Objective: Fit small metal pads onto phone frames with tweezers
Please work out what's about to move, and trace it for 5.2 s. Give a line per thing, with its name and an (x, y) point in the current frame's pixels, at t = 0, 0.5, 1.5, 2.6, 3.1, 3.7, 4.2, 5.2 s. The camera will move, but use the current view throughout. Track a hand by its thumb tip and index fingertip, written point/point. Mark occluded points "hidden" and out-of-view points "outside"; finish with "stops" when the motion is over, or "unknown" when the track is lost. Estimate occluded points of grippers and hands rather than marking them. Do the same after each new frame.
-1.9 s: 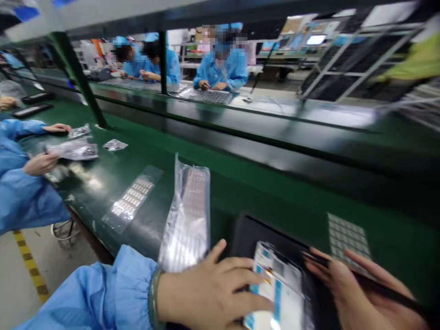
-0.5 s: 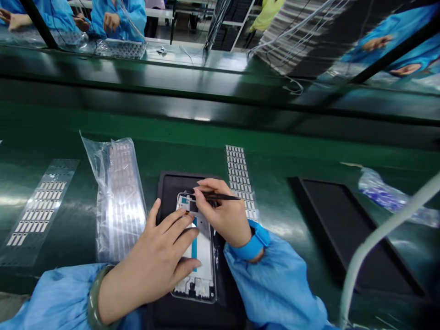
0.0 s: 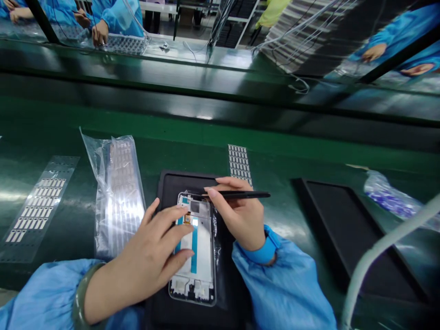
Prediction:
black tweezers: (232, 194) (228, 196) (229, 198) (229, 193) (232, 191) (221, 199) (214, 188) (220, 183)
left hand: (187, 245)/(194, 227) (187, 193)/(188, 193) (185, 194)/(185, 197) (185, 196)/(186, 193) (186, 202)/(185, 195) stops
right hand: (207, 191)/(214, 180) (203, 196)/(207, 185) (204, 195)/(205, 188) (204, 191)/(208, 183) (204, 190)/(208, 181) (197, 195)/(196, 189) (192, 189)/(189, 183) (199, 185)/(201, 182)

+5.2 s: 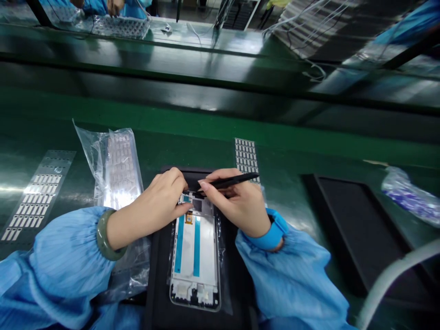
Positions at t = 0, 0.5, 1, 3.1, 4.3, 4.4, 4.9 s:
black tweezers: (227, 182) (225, 181) (269, 183) (321, 200) (318, 274) (326, 280) (307, 287)
black tray with phone frame: (197, 251) (197, 251) (198, 256) (175, 101) (197, 111) stops
left hand: (191, 202)/(189, 193) (190, 202)/(186, 191) (192, 200)/(189, 183) (167, 106)/(166, 107) (266, 293)/(255, 258) (264, 292)/(249, 257) (270, 298)/(255, 259)
right hand: (203, 184)/(206, 181) (201, 185)/(205, 181) (251, 182)/(240, 179) (297, 188)/(292, 188) (294, 253)/(295, 260) (311, 262)/(296, 262) (292, 273)/(282, 267)

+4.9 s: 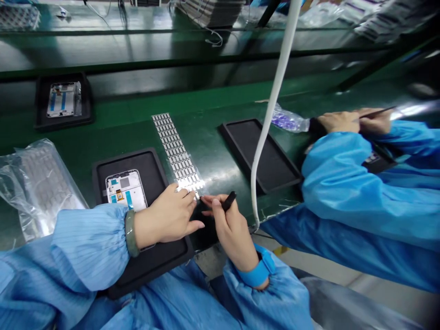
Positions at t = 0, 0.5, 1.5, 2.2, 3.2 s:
black tweezers: (223, 204) (228, 203) (228, 191) (226, 190) (235, 230)
left hand: (206, 224)/(197, 204) (205, 224)/(195, 206) (206, 224)/(194, 205) (206, 224)/(197, 204) (200, 240)/(187, 223)
right hand: (212, 200)/(210, 200) (219, 194)/(218, 199) (215, 184)/(218, 189) (213, 183)/(217, 183) (231, 215)/(225, 204)

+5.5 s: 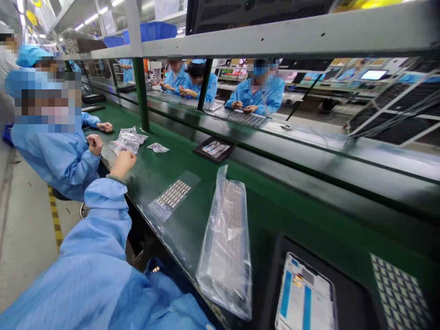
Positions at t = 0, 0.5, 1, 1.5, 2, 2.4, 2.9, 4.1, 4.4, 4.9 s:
black tweezers: hidden hidden outside outside outside (373, 290) (364, 292) (359, 291) (361, 292) (364, 292)
small metal pad: hidden hidden hidden (292, 314) outside (313, 269) (309, 276) stops

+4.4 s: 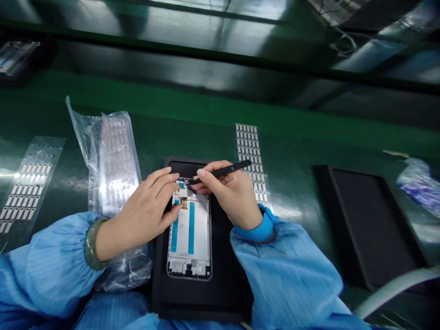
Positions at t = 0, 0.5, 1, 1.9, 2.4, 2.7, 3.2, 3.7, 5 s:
left hand: (179, 204)/(180, 190) (179, 205)/(181, 191) (179, 203)/(187, 189) (178, 202)/(189, 185) stops

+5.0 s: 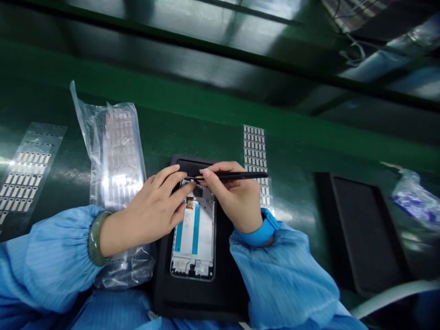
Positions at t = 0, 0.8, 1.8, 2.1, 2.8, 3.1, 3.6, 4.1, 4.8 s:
black tweezers: (230, 175) (231, 179) (238, 179) (230, 183) (231, 184) (230, 185) (231, 184) stops

